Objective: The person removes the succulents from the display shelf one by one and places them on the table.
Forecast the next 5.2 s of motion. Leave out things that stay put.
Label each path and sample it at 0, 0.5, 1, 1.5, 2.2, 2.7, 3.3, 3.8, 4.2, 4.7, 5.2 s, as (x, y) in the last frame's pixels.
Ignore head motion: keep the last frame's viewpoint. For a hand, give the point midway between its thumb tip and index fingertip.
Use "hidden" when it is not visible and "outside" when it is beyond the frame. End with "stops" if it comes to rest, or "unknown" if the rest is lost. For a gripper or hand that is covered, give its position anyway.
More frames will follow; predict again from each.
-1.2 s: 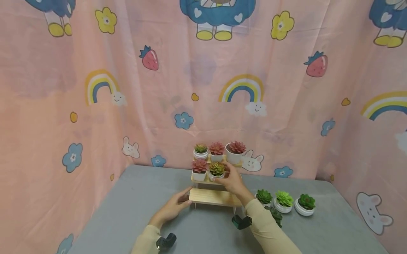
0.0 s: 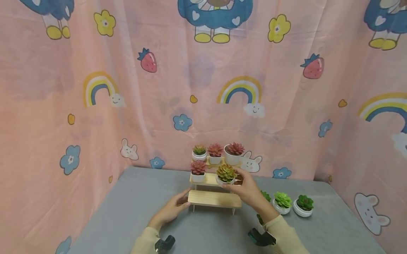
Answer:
yellow-green succulent in round white pot: (226, 176) (237, 183) (250, 188) (266, 195) (286, 201) (295, 209) (294, 221) (290, 223) stops
right hand: (229, 175) (239, 180) (253, 186) (269, 191) (290, 198) (298, 206) (298, 218) (295, 221) (296, 221) (298, 217) (299, 206)

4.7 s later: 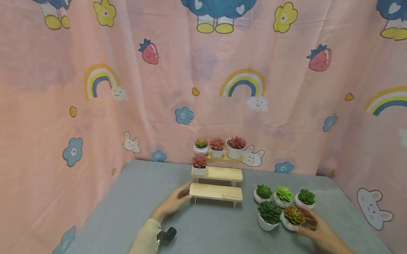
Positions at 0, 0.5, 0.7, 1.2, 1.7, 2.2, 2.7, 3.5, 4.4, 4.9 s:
red succulent in square white pot: (200, 164) (200, 164) (200, 164) (200, 164) (200, 164) (200, 164) (200, 164) (201, 165) (205, 170) (214, 173)
right hand: (299, 212) (301, 201) (296, 195) (273, 183) (250, 177) (232, 173) (219, 168) (209, 163) (213, 168) (221, 171)

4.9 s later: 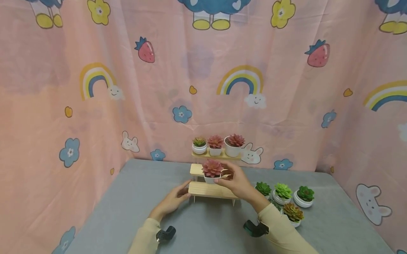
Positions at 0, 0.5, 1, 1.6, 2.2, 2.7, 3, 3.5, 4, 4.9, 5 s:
red succulent in square white pot: (212, 171) (226, 178) (246, 184) (269, 186) (290, 192) (307, 201) (314, 206) (315, 212) stops
right hand: (219, 170) (233, 175) (255, 181) (278, 183) (302, 191) (319, 199) (325, 203) (326, 210) (324, 213) (331, 204) (333, 201)

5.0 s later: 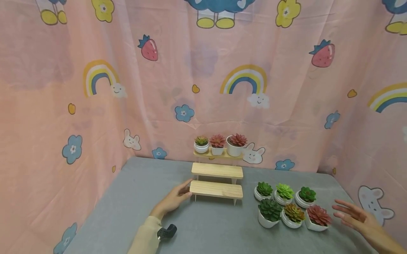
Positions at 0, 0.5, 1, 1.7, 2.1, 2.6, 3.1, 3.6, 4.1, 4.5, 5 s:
red succulent in large round white pot: (236, 145) (236, 145) (236, 145) (236, 145) (236, 145) (236, 145) (237, 145) (237, 145) (239, 146) (242, 145) (244, 147)
right hand: (335, 203) (327, 186) (303, 173) (275, 166) (264, 159) (251, 147) (244, 140) (241, 141) (243, 143) (246, 142) (248, 144)

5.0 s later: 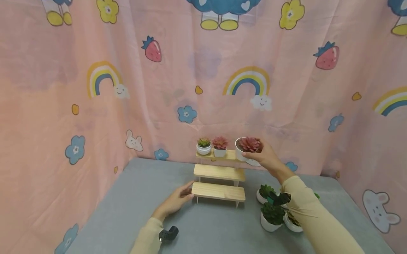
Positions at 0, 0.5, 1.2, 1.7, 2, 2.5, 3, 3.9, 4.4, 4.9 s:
red succulent in large round white pot: (247, 149) (254, 154) (263, 174) (269, 188) (271, 198) (277, 215) (278, 230) (284, 243) stops
right hand: (251, 146) (257, 151) (268, 169) (273, 184) (275, 194) (281, 206) (281, 221) (292, 233) (292, 234) (296, 235)

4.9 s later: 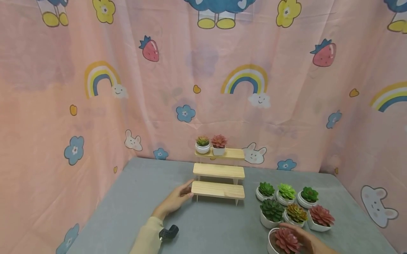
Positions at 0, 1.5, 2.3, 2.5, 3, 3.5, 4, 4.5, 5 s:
pink succulent in small white pot: (219, 145) (219, 145) (219, 145) (218, 145) (219, 146) (222, 146) (230, 148) (237, 158) (243, 167)
right hand: (295, 231) (254, 165) (228, 142) (226, 142) (223, 147) (226, 146) (234, 148) (241, 158) (247, 166)

